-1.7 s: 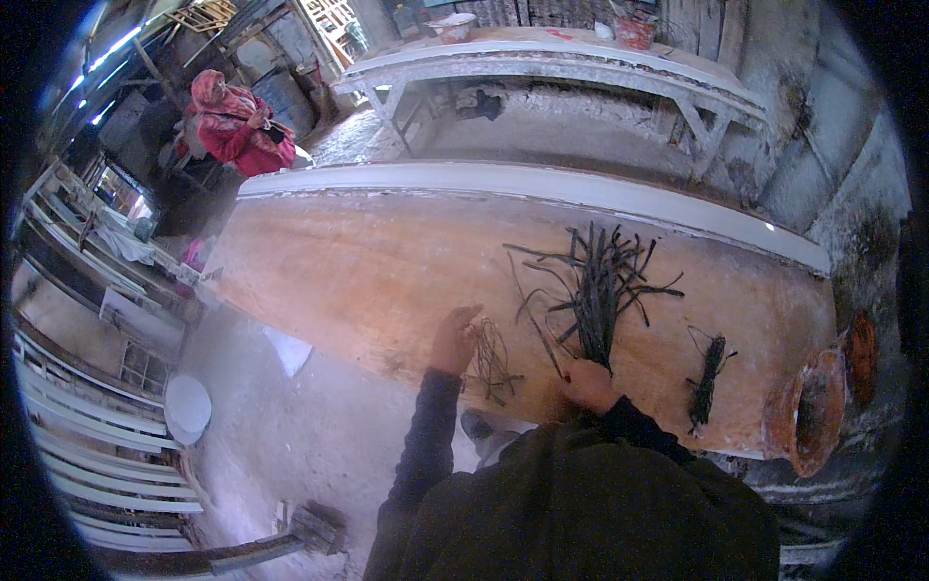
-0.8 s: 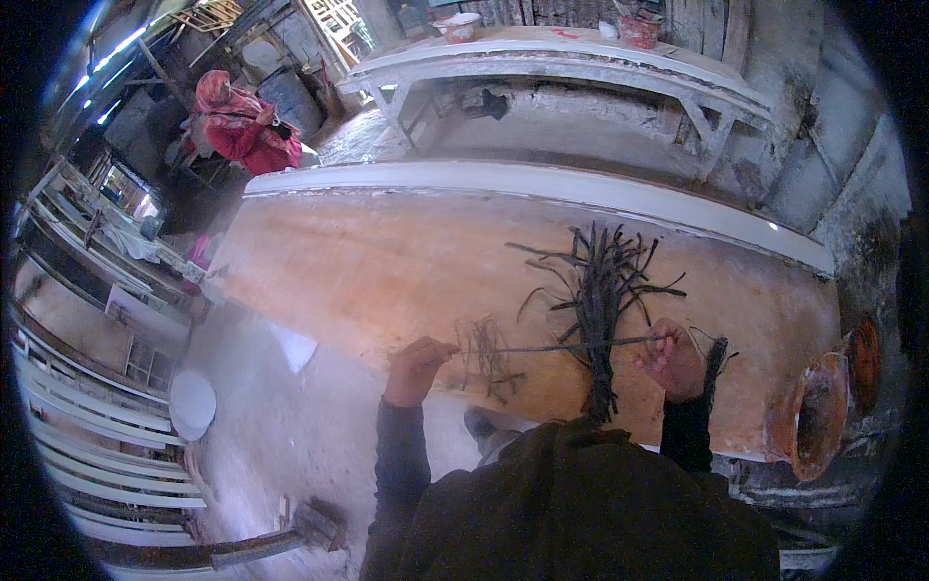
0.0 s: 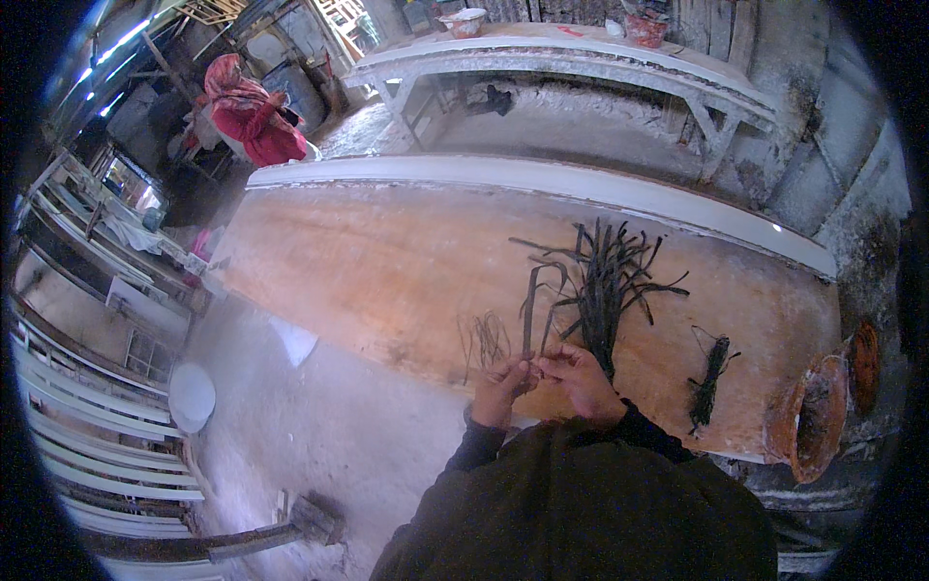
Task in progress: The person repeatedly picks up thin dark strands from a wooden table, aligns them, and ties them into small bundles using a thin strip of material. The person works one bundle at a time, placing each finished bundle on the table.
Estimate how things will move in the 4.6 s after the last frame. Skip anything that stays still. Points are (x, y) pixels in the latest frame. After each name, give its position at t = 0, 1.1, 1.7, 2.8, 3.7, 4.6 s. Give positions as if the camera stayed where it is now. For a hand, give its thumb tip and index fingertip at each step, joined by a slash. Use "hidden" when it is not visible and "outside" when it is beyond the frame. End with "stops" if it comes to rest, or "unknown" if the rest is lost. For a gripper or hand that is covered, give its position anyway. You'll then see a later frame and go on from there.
thin dark strand: (537, 270) (545, 278) (548, 280) (513, 277) (487, 297) (528, 384)
left hand: (524, 366)/(532, 358) (537, 377)/(532, 372) (535, 379)/(535, 373) (526, 373)/(528, 371) (519, 369)/(518, 372) (530, 384)/(518, 381)
right hand: (544, 361)/(538, 359) (546, 368)/(545, 365) (547, 365)/(548, 364) (538, 378)/(541, 375) (535, 390)/(529, 380) (537, 392)/(536, 383)

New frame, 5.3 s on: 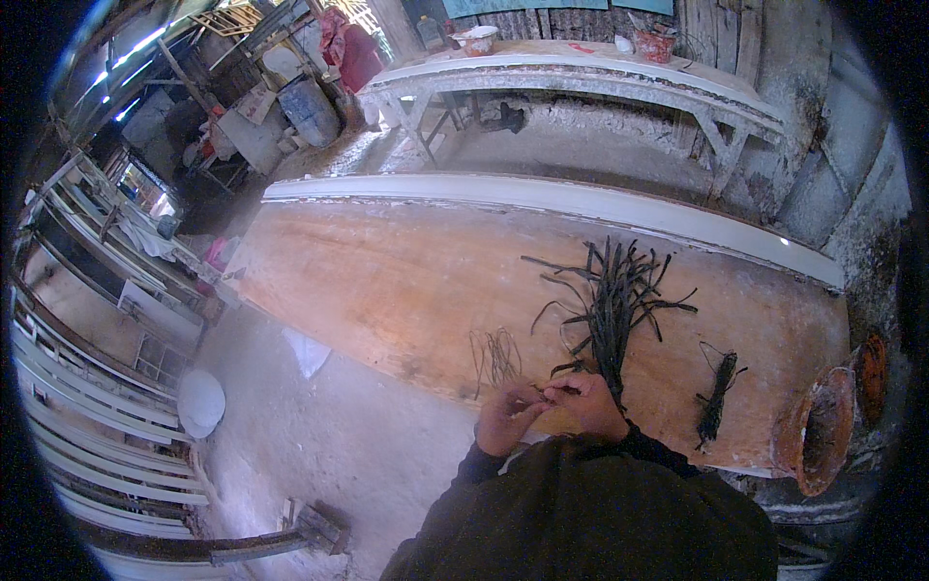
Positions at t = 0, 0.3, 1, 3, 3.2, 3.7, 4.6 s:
thin dark strand: (544, 395) (547, 397) (546, 395) (535, 397) (538, 396) (556, 384) (576, 405)
left hand: (544, 409)/(536, 396) (542, 405)/(518, 370) (542, 398)/(540, 389) (520, 390)/(517, 384) (524, 392)/(512, 375) (530, 404)/(528, 396) (560, 434)/(555, 429)
right hand: (550, 396)/(546, 390) (549, 402)/(547, 392) (555, 390)/(550, 394) (567, 396)/(553, 390) (561, 400)/(554, 393) (588, 370)/(588, 361) (582, 374)/(584, 369)

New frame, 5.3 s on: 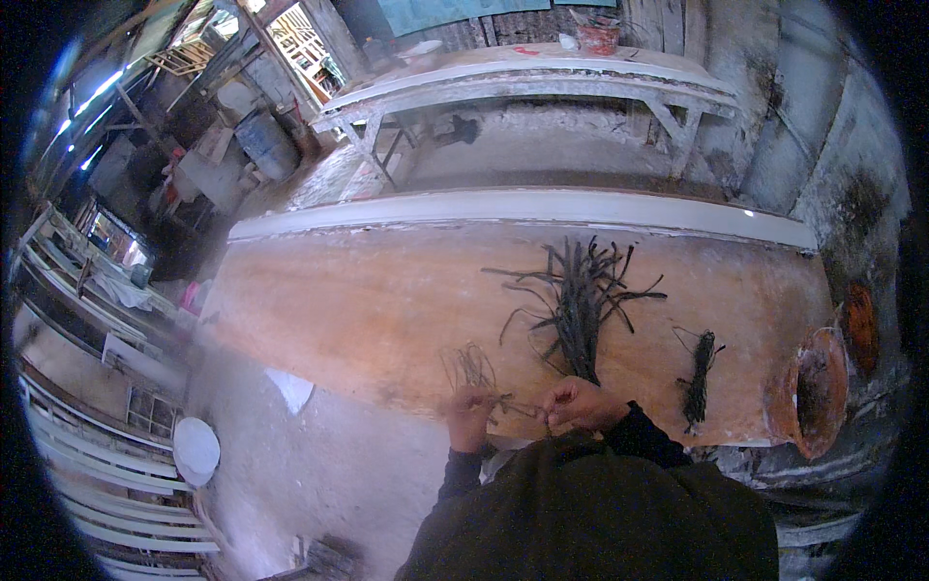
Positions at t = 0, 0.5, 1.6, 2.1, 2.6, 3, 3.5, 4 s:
thin dark strand: (518, 408) (545, 400) (531, 392) (518, 401) (569, 394) (518, 385) (522, 398) (527, 390)
left hand: (493, 399)/(490, 399) (526, 426)/(523, 424) (511, 419)/(511, 415) (491, 395)/(490, 393) (557, 433)/(556, 429) (481, 394)/(477, 392) (502, 398)/(502, 394) (496, 412)/(491, 409)
right hand: (548, 423)/(541, 419) (558, 361)/(561, 355) (556, 369)/(558, 364) (542, 410)/(545, 406) (563, 352)/(565, 349) (559, 384)/(556, 378) (541, 414)/(542, 406) (556, 372)/(554, 361)

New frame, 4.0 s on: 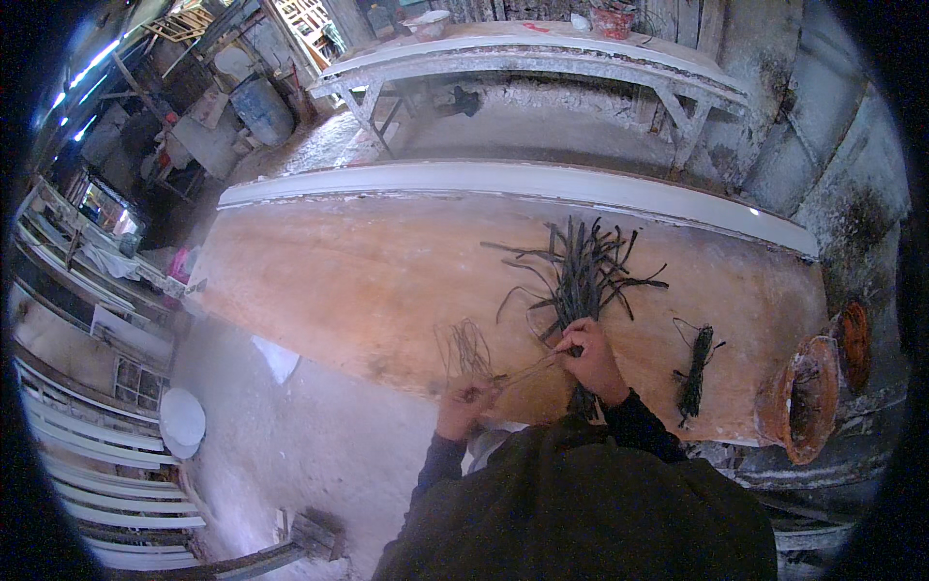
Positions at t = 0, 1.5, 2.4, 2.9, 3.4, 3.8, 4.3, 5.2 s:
thin dark strand: (525, 372) (514, 371) (469, 348) hidden hidden hidden hidden hidden
thin dark strand: hidden hidden hidden (592, 326) (611, 298) (522, 341) (495, 349) (486, 353)
left hand: (492, 393)/(487, 390) (473, 379)/(477, 376) (459, 337)/(455, 333) (476, 333)/(471, 320) (530, 360)/(534, 342) (529, 356)/(528, 355) (522, 361)/(518, 350) (519, 364)/(512, 344)
right hand: (556, 356)/(555, 344) (548, 376)/(546, 370) (553, 372)/(554, 369) (591, 325)/(600, 324) (608, 321)/(612, 315) (545, 379)/(548, 372) (550, 375)/(554, 368) (550, 373)/(552, 368)

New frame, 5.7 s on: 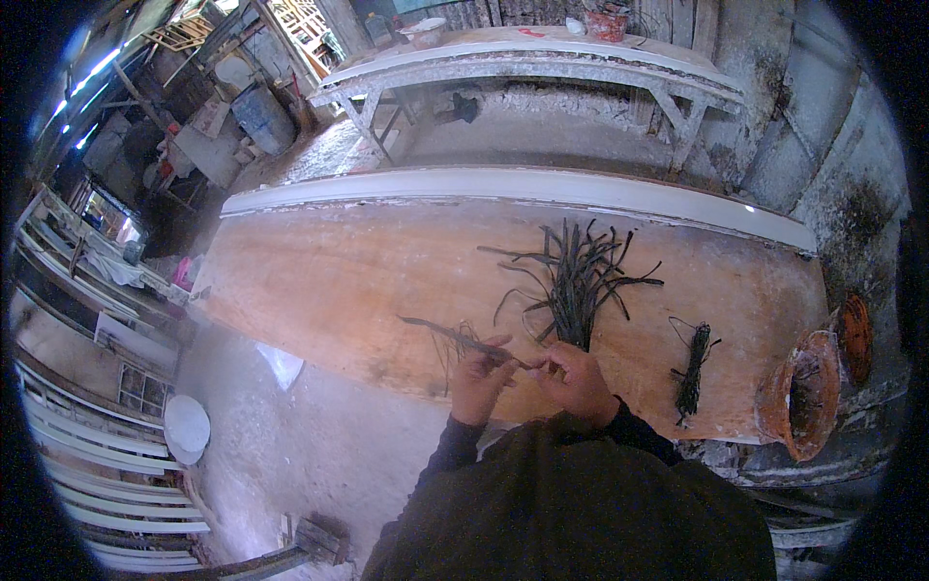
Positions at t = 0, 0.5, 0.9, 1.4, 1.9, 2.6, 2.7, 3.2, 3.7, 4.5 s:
thin dark strand: (491, 350) (511, 353) (516, 351) (510, 351) (498, 364) (533, 376) (534, 376) (519, 357) (518, 352) (526, 359)
left hand: (514, 365)/(507, 344) (527, 377)/(518, 351) (528, 377)/(515, 356) (528, 381)/(521, 376) (526, 384)/(523, 375) (522, 397)/(522, 384) (520, 398)/(520, 385) (523, 387)/(523, 377) stops

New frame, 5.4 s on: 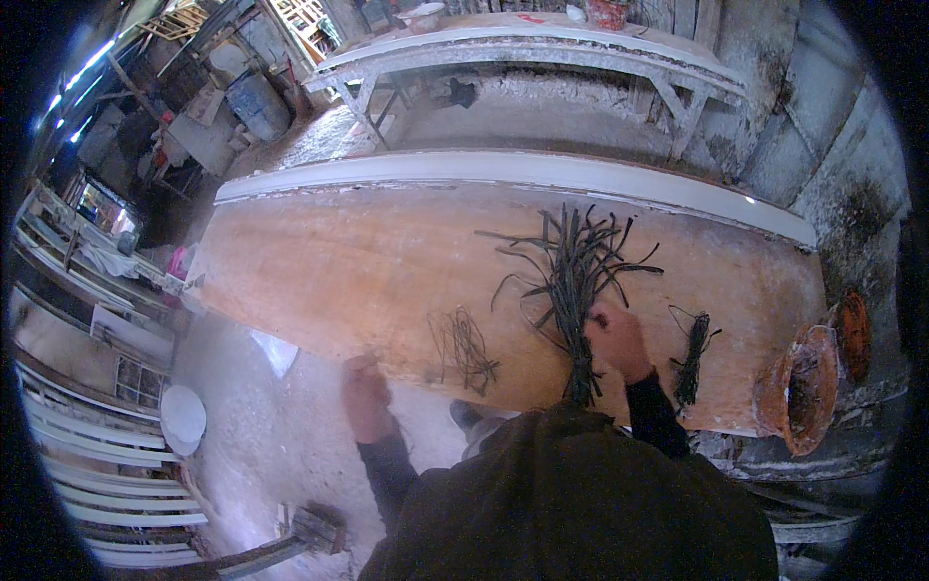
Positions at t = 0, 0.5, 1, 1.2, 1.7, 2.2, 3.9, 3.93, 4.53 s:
thin dark strand: (589, 318) (525, 361) (537, 351) (554, 338) (538, 338) (507, 318) (471, 324) (471, 330) (516, 372)
left hand: (370, 369)/(367, 371) (499, 381)/(498, 376) (463, 376)/(466, 366) (451, 375)/(453, 367) (465, 370)/(463, 369) (511, 363)/(514, 357) (499, 359)/(498, 362) (501, 360)/(499, 363) (515, 373)/(501, 360)
right hand: (588, 323)/(592, 317) (539, 341)/(541, 316) (598, 328)/(591, 336) (635, 318)/(620, 317) (628, 314)/(613, 301) (520, 364)/(517, 360) (523, 376)/(522, 369) stops

